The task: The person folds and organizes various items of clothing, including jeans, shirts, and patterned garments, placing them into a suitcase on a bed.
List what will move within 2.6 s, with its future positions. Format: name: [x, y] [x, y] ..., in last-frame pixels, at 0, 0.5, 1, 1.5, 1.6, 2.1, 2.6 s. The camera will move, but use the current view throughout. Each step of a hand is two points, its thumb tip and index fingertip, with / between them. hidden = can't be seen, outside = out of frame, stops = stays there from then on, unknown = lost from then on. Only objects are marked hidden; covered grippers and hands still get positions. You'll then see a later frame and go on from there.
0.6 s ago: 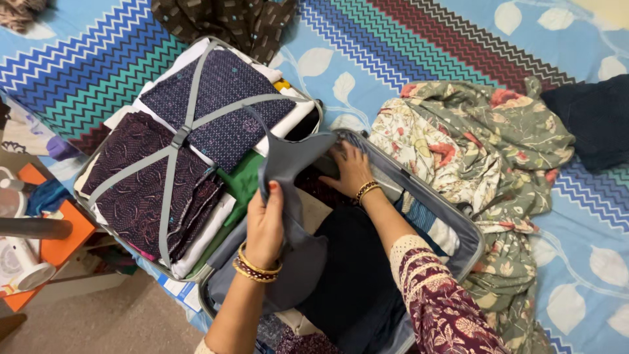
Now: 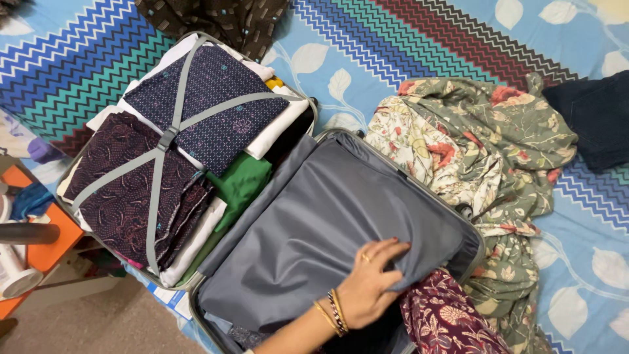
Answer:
left hand: [395, 294]/[398, 278] [333, 221]/[335, 187] [338, 226]/[338, 196] [347, 239]/[336, 199] [347, 238]/[337, 200] [350, 230]/[339, 198] [350, 229]/[339, 197]
right hand: [333, 184]/[345, 155] [389, 184]/[377, 168] [422, 187]/[392, 179] [430, 275]/[394, 264] [387, 291]/[371, 287] [337, 307]/[344, 296] [337, 291]/[340, 281]

